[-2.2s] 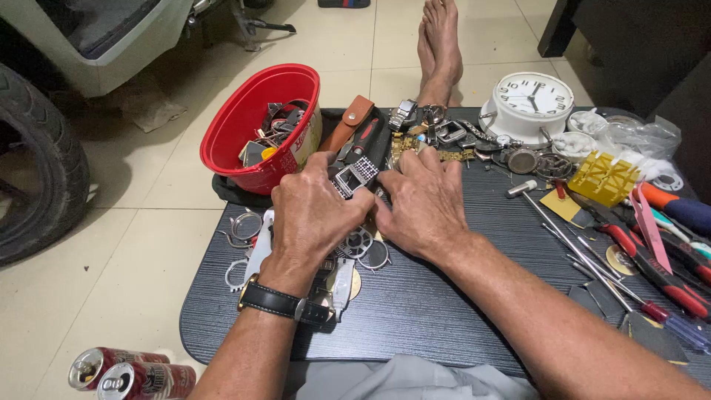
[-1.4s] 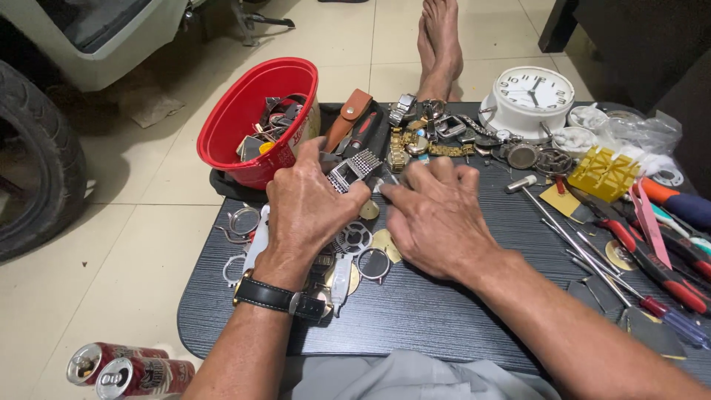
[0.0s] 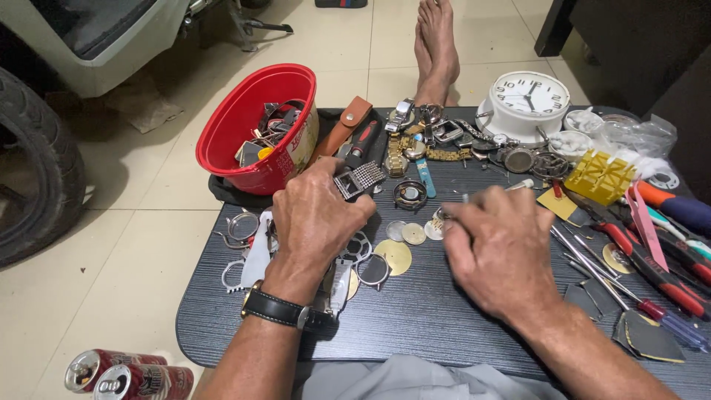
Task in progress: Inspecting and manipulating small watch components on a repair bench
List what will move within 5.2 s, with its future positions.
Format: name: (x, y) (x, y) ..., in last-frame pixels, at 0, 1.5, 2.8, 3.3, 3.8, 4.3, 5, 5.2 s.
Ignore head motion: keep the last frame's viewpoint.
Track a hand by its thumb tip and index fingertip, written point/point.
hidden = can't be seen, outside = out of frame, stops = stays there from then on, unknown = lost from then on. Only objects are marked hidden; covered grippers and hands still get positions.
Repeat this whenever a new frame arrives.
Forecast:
small round white watch dial: (434, 230) (434, 230) (439, 224) (448, 216) (458, 208) stops
small square watch movement: (442, 216) (442, 213) (452, 208) (456, 188) stops
left hand: (359, 199)/(342, 166) (406, 262)/(397, 236) (434, 228)/(420, 230) (467, 227)/(464, 235) (448, 209)/(453, 205) stops
right hand: (452, 223)/(447, 209) (442, 231)/(448, 222) (462, 215)/(470, 213) (485, 194)/(482, 161) (477, 229)/(479, 233) (475, 223)/(477, 228) stops

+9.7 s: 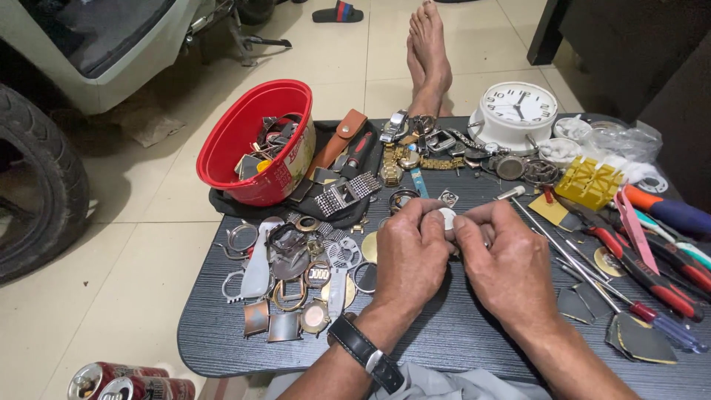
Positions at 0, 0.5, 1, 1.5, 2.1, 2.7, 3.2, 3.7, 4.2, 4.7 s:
right hand: (463, 224)/(466, 232) (461, 232)/(464, 235) (464, 235)/(464, 238) (462, 236)/(465, 241) (468, 237)/(469, 242) (469, 237)/(470, 242) (469, 232)/(470, 238) (466, 226)/(461, 227) (462, 231)/(464, 235) (463, 237)/(466, 252)

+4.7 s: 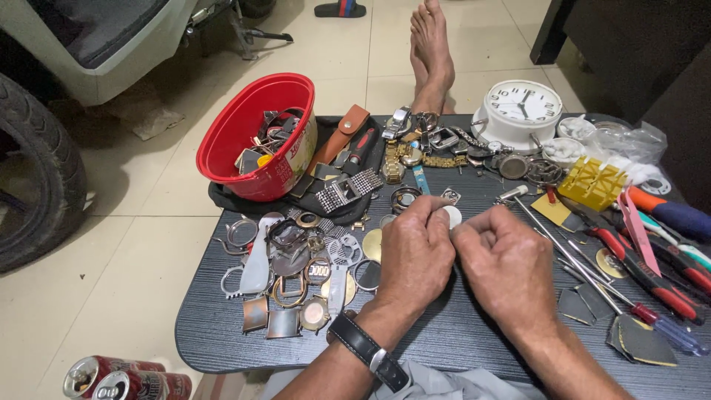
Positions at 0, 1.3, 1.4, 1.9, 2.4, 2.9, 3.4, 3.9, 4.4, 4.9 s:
left hand: (440, 216)/(449, 210) (444, 217)/(451, 209) (443, 216)/(452, 208) (443, 219)/(451, 210) (443, 220)/(449, 210) (451, 217)/(453, 213) (445, 217)/(452, 224) stops

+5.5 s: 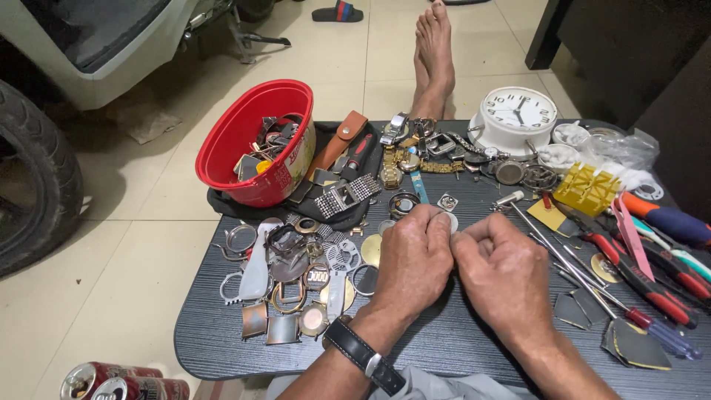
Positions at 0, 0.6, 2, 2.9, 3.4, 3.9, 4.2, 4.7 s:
right hand: (464, 241)/(468, 256) (478, 231)/(478, 245) (466, 236)/(468, 249) (472, 235)/(471, 238) (469, 236)/(468, 239) (464, 240)/(468, 255) (469, 238)/(470, 249) (471, 238)/(467, 242)

